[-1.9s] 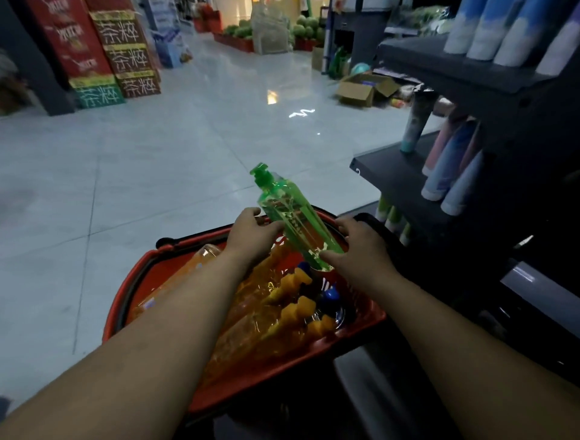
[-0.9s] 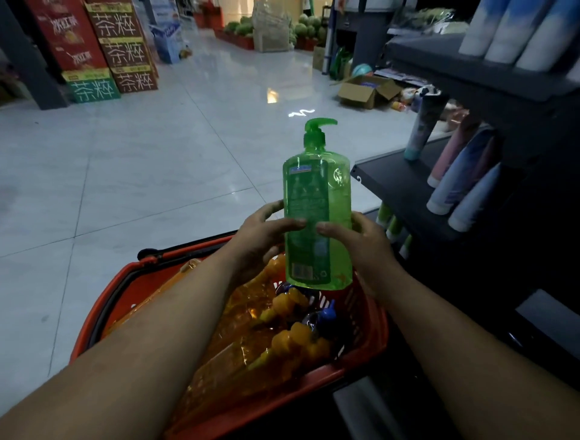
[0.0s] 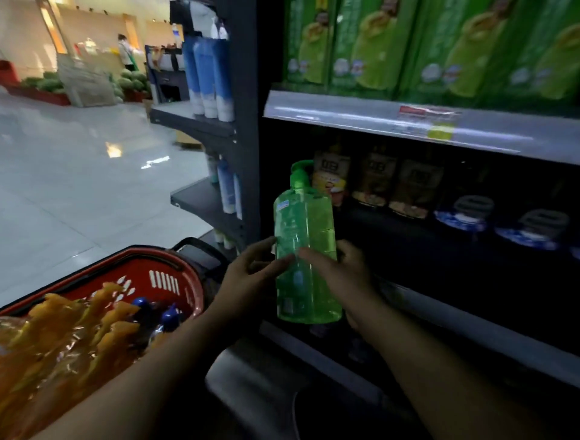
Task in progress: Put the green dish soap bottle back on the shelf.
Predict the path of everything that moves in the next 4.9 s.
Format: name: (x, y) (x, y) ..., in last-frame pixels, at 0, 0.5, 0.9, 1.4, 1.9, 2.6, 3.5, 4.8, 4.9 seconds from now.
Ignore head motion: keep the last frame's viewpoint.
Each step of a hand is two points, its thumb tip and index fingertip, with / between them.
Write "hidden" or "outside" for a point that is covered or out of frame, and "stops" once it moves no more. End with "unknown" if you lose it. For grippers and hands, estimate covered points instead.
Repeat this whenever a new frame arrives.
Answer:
green dish soap pump bottle: (306, 254) (315, 254) (341, 259) (327, 253) (372, 163) (466, 90) (450, 92) (477, 66) (477, 66)
left hand: (293, 259)/(283, 241) (347, 258)/(348, 255) (363, 261)/(368, 259) (367, 275)/(363, 269) outside/(560, 87) outside outside/(532, 39) (278, 47)/outside (192, 100)/(171, 13)
right hand: (301, 244)/(309, 244) (354, 255)/(362, 247) (382, 261)/(384, 252) (388, 261)/(404, 229) outside outside outside (405, 27)/outside (300, 79)/outside

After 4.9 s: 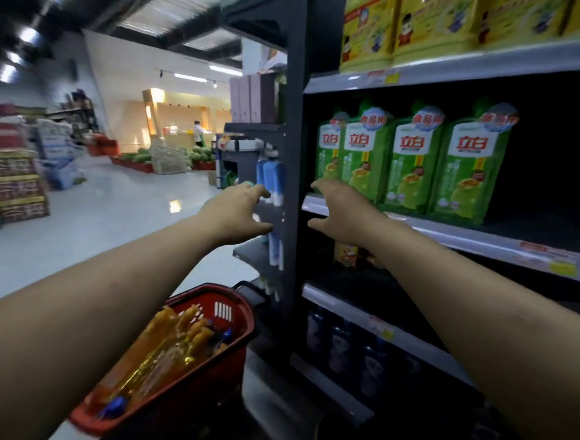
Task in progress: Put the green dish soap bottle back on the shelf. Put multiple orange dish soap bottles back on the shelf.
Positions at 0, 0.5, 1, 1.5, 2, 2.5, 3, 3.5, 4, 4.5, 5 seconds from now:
orange dish soap pump bottle: (159, 374) (159, 374) (170, 360) (156, 345) (154, 327) (198, 284) (227, 290) (281, 298) (349, 276) (364, 266) (367, 262)
left hand: (273, 226)/(267, 196) (178, 324)/(170, 306) (173, 375)/(169, 348) (166, 351)/(157, 334) (152, 305)/(145, 313) (171, 286)/(180, 294) (221, 283)/(223, 285) (273, 293)/(276, 298) (348, 270)/(349, 268) (357, 274)/(354, 255) (360, 286)/(362, 278)
right hand: (307, 222)/(314, 184) (206, 319)/(214, 293) (199, 349)/(201, 339) (171, 319)/(174, 307) (167, 330)/(172, 315) (198, 299)/(194, 292) (228, 284)/(232, 290) (282, 293)/(285, 298) (355, 271)/(354, 276) (365, 273)/(371, 263) (366, 280)/(370, 280)

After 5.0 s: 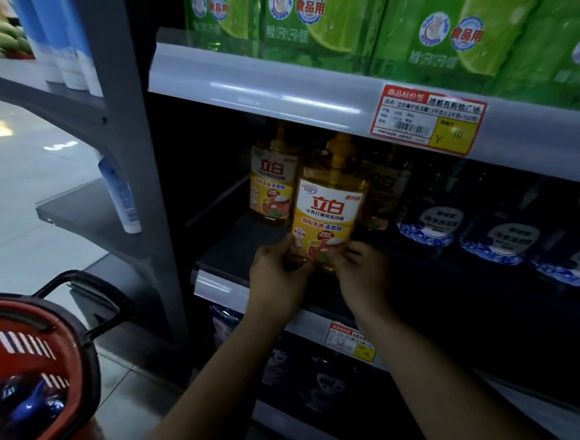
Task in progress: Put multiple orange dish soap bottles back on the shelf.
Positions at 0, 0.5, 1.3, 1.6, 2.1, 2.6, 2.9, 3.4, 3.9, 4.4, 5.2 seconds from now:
orange dish soap pump bottle: (326, 213) (323, 195) stops
orange dish soap pump bottle: outside outside outside outside outside outside outside hidden outside (22, 371) (347, 268)
left hand: (315, 261)/(317, 245) (312, 250)/(321, 232) (241, 253)/(230, 218) (77, 323)/(61, 264) outside outside outside unknown
right hand: (322, 246)/(328, 243) (319, 239)/(324, 213) (286, 254)/(302, 219) (150, 308)/(164, 250) outside outside outside unknown

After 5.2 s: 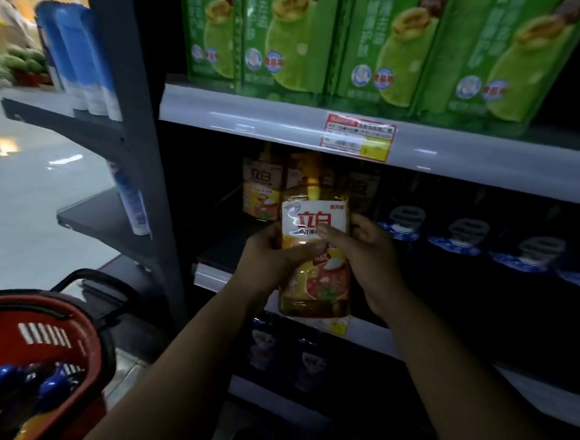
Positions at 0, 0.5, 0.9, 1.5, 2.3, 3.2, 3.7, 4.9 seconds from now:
orange dish soap pump bottle: (314, 252) (354, 235) (354, 236) (359, 212) stops
orange dish soap pump bottle: outside outside outside outside outside outside outside (22, 343)
left hand: (318, 246)/(312, 233) (353, 245)/(340, 210) (323, 265)/(319, 252) (340, 248)/(338, 230) (331, 251)/(327, 225) outside outside outside
right hand: (321, 228)/(325, 218) (358, 234)/(375, 212) (360, 252)/(359, 253) (358, 270)/(361, 232) (353, 264)/(357, 231) (45, 363)/(62, 300) outside outside/(40, 290)

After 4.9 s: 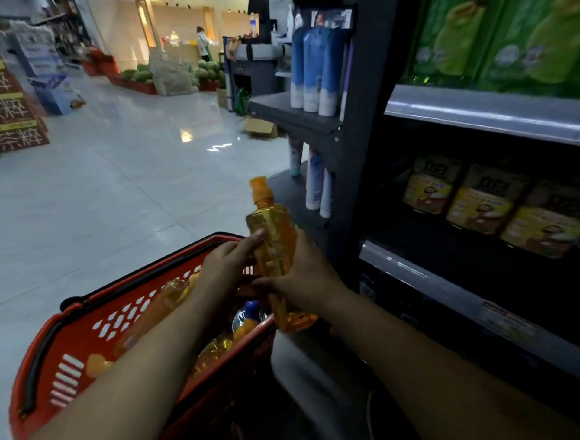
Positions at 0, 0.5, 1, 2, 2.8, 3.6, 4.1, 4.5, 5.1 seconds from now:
orange dish soap pump bottle: (281, 263) (394, 257) (449, 230) (427, 201) (425, 192) stops
orange dish soap pump bottle: (150, 318) (150, 318) (150, 318) (150, 318) (150, 318) (150, 318) (171, 323) (167, 318) (219, 267)
left hand: (264, 232)/(266, 245) (366, 252)/(370, 262) (429, 227)/(431, 218) (407, 222)/(410, 218) (392, 225)/(388, 202) (152, 324)/(135, 297) (167, 326)/(152, 299) (163, 312)/(149, 302) (203, 243)/(198, 245)
right hand: (248, 283)/(281, 233) (386, 239)/(379, 237) (448, 226)/(454, 217) (432, 239)/(435, 226) (419, 238)/(429, 212) (220, 306)/(228, 274) (189, 311)/(204, 292) (174, 288)/(185, 271) (238, 254)/(241, 217)

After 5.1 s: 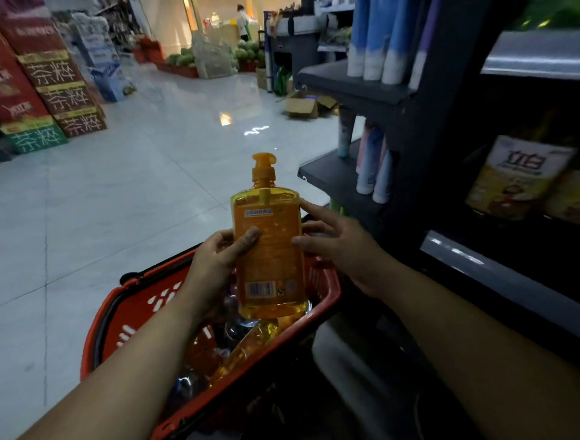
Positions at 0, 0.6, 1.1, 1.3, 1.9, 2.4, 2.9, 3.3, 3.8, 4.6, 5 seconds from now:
orange dish soap pump bottle: (269, 252) (484, 260) outside outside outside stops
orange dish soap pump bottle: (245, 349) (245, 349) (245, 349) (245, 349) (245, 349) (245, 349) (255, 339) (255, 339) (226, 316) (430, 252) outside
left hand: (260, 227)/(250, 228) (514, 238)/(488, 233) outside outside (499, 238)/(491, 214) (287, 287)/(277, 259) (258, 352)/(256, 317) (263, 357)/(258, 315) (231, 295)/(223, 283) (399, 225)/(395, 212) (579, 272)/(568, 224)
right hand: (294, 240)/(296, 199) (552, 247)/(560, 202) outside outside outside (337, 282)/(335, 247) (282, 319)/(278, 307) (275, 331)/(277, 322) (267, 281)/(279, 254) (439, 235)/(427, 224) outside

